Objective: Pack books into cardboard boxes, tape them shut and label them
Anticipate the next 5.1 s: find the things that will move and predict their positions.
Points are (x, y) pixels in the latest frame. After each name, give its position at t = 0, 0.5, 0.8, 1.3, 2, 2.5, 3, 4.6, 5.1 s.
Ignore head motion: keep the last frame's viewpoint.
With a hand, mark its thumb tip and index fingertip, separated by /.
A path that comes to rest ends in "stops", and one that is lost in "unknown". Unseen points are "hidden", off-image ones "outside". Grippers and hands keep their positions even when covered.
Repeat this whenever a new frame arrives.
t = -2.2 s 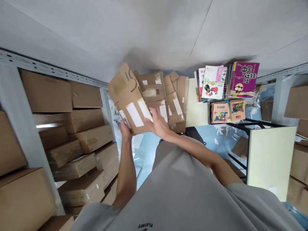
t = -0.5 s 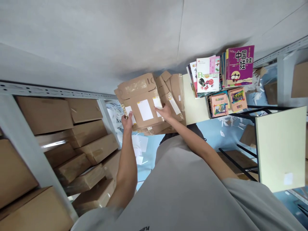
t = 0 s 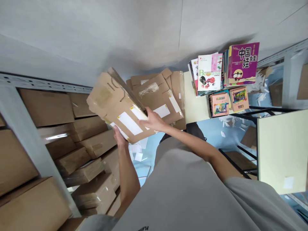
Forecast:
stack of flattened cardboard boxes: (120, 108) (151, 104) (148, 104) (122, 97) (137, 105) (149, 107) (130, 110) hidden hidden
flattened cardboard box with wide white label: (158, 101) (169, 92) (168, 94) (212, 74) (162, 83) (146, 105) (129, 108) hidden hidden
flattened cardboard box with tape and labels: hidden hidden hidden (158, 100) (158, 100) (158, 100) (158, 100) (213, 82) (182, 90)
right hand: (137, 121)/(141, 112) (178, 106)/(177, 105) (176, 110)/(176, 110) (240, 113)/(252, 109) (200, 105)/(205, 102) (170, 112)/(171, 109) (148, 123)/(150, 112) (223, 103)/(233, 100) unknown

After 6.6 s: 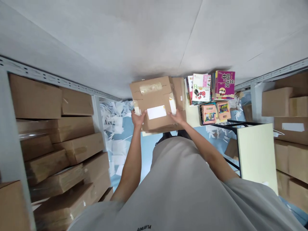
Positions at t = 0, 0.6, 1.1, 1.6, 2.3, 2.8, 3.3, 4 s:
purple book with Chinese title: (225, 85) (225, 85) (225, 85) (225, 85) (226, 83) (208, 96) (175, 108) (189, 112)
left hand: (145, 111)/(137, 109) (180, 104)/(175, 98) (195, 99)/(192, 96) (194, 99)/(190, 99) (218, 92)/(215, 89) (200, 110)/(195, 105) (162, 122)/(163, 116) (180, 115)/(178, 115)

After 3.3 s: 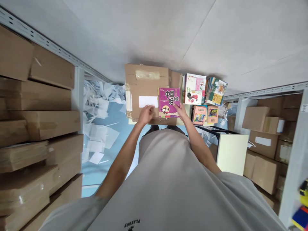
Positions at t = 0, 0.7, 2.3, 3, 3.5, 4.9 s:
purple book with Chinese title: (169, 103) (181, 108) (274, 176) (277, 180) (275, 189) (274, 195)
left hand: (152, 114)/(155, 108) (173, 110)/(170, 110) (258, 178)/(257, 171) (272, 175)/(261, 170) (264, 187)/(264, 180) (270, 188)/(258, 179)
right hand: (172, 100)/(171, 100) (185, 110)/(184, 108) (267, 172)/(257, 166) (271, 183)/(259, 177) (272, 191)/(261, 182) (272, 198)/(262, 188)

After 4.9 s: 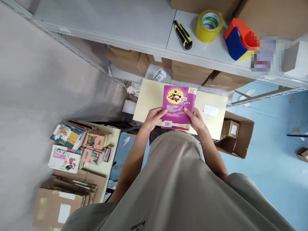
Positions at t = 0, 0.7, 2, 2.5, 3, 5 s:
purple book with Chinese title: (179, 107) (177, 106) (173, 120) (173, 112) (173, 113) hidden
left hand: (168, 109)/(170, 108) (181, 120)/(179, 114) (158, 119)/(155, 112) (160, 115)/(159, 115) (156, 113)/(160, 111) (147, 115)/(147, 114)
right hand: (184, 108)/(181, 106) (172, 115)/(173, 113) (180, 121)/(178, 114) (187, 110)/(182, 113) (184, 110)/(181, 112) (145, 107)/(145, 107)

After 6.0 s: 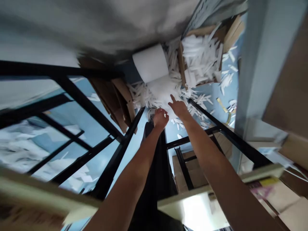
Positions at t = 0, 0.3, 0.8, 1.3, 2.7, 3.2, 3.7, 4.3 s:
purple book with Chinese title: (264, 188) (264, 188) (264, 188) (264, 188) (264, 188) (240, 191) (255, 206) outside
sheet of bubble wrap: (166, 103) (176, 111) hidden hidden (211, 202) (212, 209) (211, 207) outside
left hand: (165, 115)/(167, 115) (172, 125)/(176, 123) unknown
right hand: (173, 106)/(170, 105) (192, 112)/(185, 109) unknown

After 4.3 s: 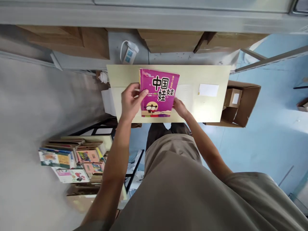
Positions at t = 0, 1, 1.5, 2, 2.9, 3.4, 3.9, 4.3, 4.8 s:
purple book with Chinese title: (158, 94) (165, 99) (165, 98) (166, 98) (169, 97) (167, 96) (159, 100) (147, 100) (148, 101)
sheet of bubble wrap: (144, 106) (149, 101) (144, 102) (142, 101) (142, 99) (140, 98) (134, 101) (133, 101) (133, 103)
left hand: (148, 90)/(144, 88) (157, 96)/(155, 95) (156, 96)/(154, 95) (167, 106)/(161, 99) (169, 105)/(163, 100) (175, 111)/(175, 102) (161, 114)/(158, 111) (141, 113)/(142, 114) (138, 111)/(137, 106)
right hand: (171, 94)/(165, 100) (187, 100)/(188, 100) (173, 102)/(174, 105) (172, 98)/(170, 97) (173, 87)/(174, 88) (171, 84)/(172, 84) (151, 85)/(156, 83) (138, 93)/(138, 85) (140, 94)/(137, 90)

